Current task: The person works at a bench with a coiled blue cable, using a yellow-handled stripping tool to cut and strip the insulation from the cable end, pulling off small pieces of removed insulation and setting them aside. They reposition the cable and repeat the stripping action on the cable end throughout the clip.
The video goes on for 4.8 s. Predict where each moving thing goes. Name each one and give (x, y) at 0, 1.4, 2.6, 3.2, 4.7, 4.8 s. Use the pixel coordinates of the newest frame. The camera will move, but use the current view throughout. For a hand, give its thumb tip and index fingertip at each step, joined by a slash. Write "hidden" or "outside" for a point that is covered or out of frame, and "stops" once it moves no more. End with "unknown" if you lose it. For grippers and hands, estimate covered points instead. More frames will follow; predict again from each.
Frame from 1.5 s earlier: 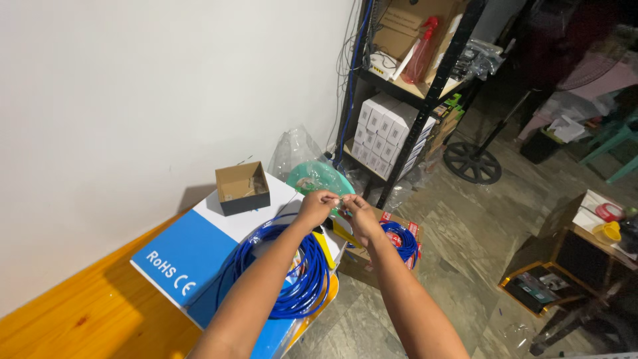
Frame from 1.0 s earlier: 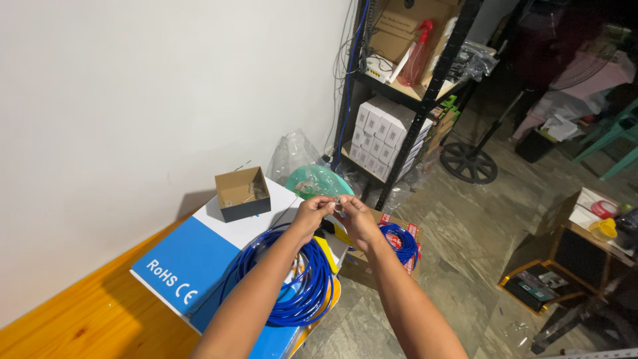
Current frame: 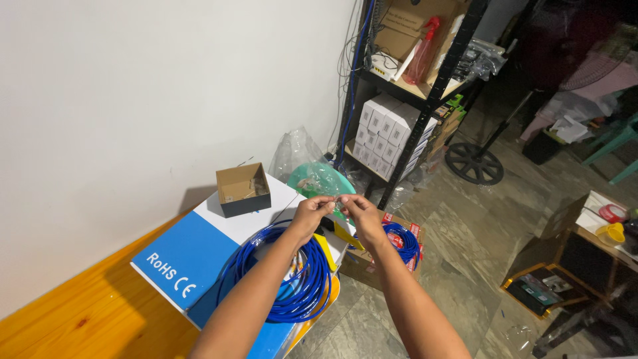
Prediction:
large coiled blue cable: (280, 274) (276, 287) (319, 313) (331, 319) (353, 325) (355, 326)
left hand: (334, 204)/(337, 199) (331, 216)/(331, 212) (378, 237)/(377, 235) (386, 238)/(387, 234) (413, 249)/(410, 247) (414, 248)/(411, 246)
right hand: (346, 200)/(342, 200) (333, 212)/(335, 212) (386, 230)/(381, 233) (398, 249)/(394, 240) (417, 242)/(416, 245) (419, 241)/(417, 245)

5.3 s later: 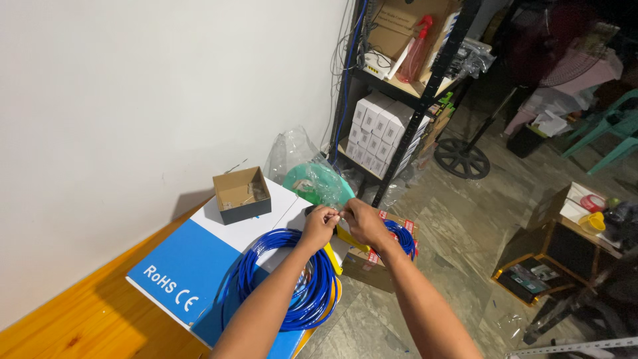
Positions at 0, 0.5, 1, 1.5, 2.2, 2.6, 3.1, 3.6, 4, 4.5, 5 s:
large coiled blue cable: (286, 280) (280, 280) (268, 284) (262, 285) (258, 285) (255, 285) stops
left hand: (338, 217)/(337, 215) (327, 210)/(328, 210) (317, 216)/(320, 214) (314, 218)/(315, 216) (310, 218)/(314, 213) (307, 219)/(309, 215) stops
right hand: (342, 213)/(347, 212) (341, 203)/(336, 208) (323, 219)/(323, 218) (321, 214)/(321, 215) (320, 213)/(320, 214) (313, 219)/(314, 220) stops

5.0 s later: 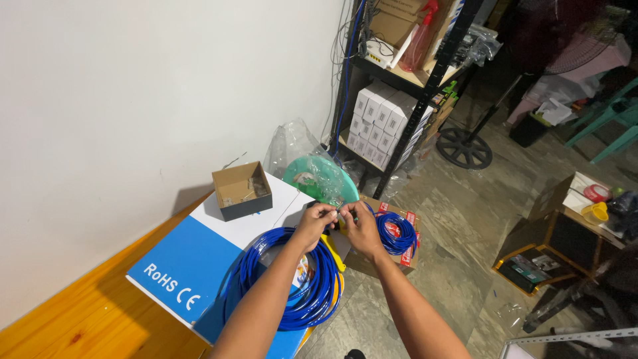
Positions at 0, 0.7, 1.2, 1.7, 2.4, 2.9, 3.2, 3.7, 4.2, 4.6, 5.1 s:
large coiled blue cable: (286, 279) (287, 280) (288, 278) (290, 279) (286, 277) (286, 277) (286, 277) (286, 274) (284, 270) (284, 266) (280, 266)
right hand: (343, 212)/(345, 212) (345, 211)/(344, 210) (343, 210)/(347, 210) (363, 203)/(364, 204) (343, 210)/(342, 212) (342, 211)/(341, 212) (344, 209)/(343, 209) (343, 209)/(345, 212) (344, 212)/(346, 210) (339, 211)/(344, 210) (345, 216)/(345, 216)

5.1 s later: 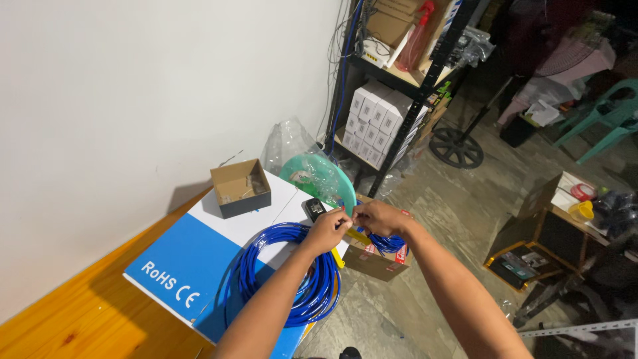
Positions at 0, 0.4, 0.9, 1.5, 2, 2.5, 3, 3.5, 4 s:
large coiled blue cable: (288, 275) (279, 279) (279, 282) (281, 290) (284, 292) (289, 298) (289, 302) stops
left hand: (349, 224)/(348, 223) (338, 222)/(337, 220) (328, 212)/(329, 214) (331, 218)/(332, 220) (336, 222)/(336, 226) (344, 227)/(341, 229) (345, 231)/(341, 233) (342, 232)/(341, 236) (346, 235)/(344, 239)
right hand: (355, 223)/(355, 223) (344, 222)/(342, 219) (338, 211)/(335, 211) (337, 216)/(334, 218) (338, 219)/(337, 225) (346, 221)/(352, 224) (349, 222)/(345, 228) (363, 212)/(356, 221) (349, 227)/(345, 234)

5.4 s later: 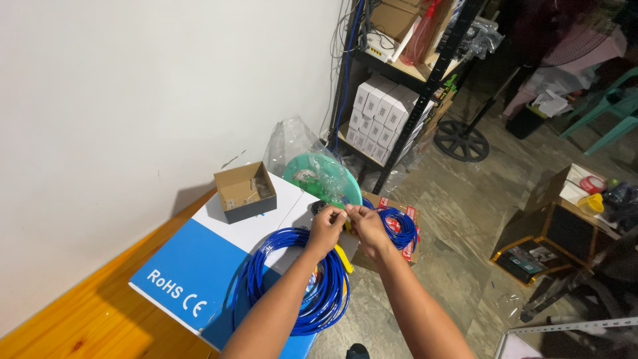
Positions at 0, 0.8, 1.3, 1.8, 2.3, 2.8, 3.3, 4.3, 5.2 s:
large coiled blue cable: (296, 282) (296, 284) (294, 284) (294, 283) (294, 286) (296, 287) (294, 288) (273, 273) (265, 274)
left hand: (346, 214)/(345, 218) (342, 213)/(342, 215) (342, 214)/(342, 217) (342, 214)/(345, 215) (344, 217)/(343, 220) (347, 218)/(346, 221) (343, 220)/(343, 223) (331, 215)/(328, 216) (322, 214)/(319, 215)
right hand: (348, 205)/(345, 213) (353, 207)/(347, 208) (351, 209)/(346, 214) (353, 204)/(345, 212) (347, 208)/(343, 217) (351, 207)/(351, 213) (359, 207)/(355, 204) (335, 213)/(337, 214) (329, 209)/(328, 207)

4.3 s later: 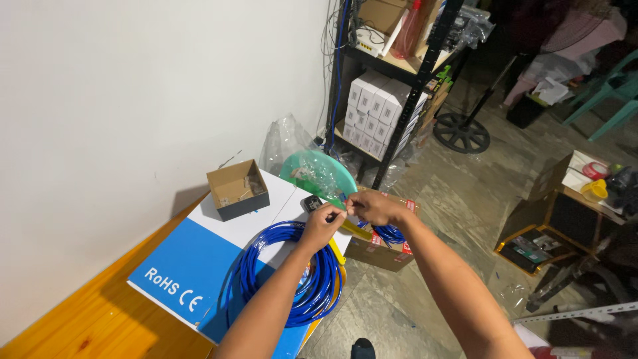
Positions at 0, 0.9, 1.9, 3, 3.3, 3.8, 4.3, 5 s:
left hand: (345, 215)/(342, 215) (336, 214)/(333, 215) (337, 210)/(337, 213) (332, 208)/(334, 209) (333, 210)/(333, 212) (332, 208)/(331, 211) (333, 210)/(333, 213) (338, 207)/(337, 210)
right hand: (349, 212)/(351, 213) (343, 209)/(342, 207) (340, 201)/(338, 209) (343, 200)/(336, 206) (335, 203)/(333, 211) (336, 198)/(339, 204) (361, 190)/(350, 199) (344, 197)/(340, 202)

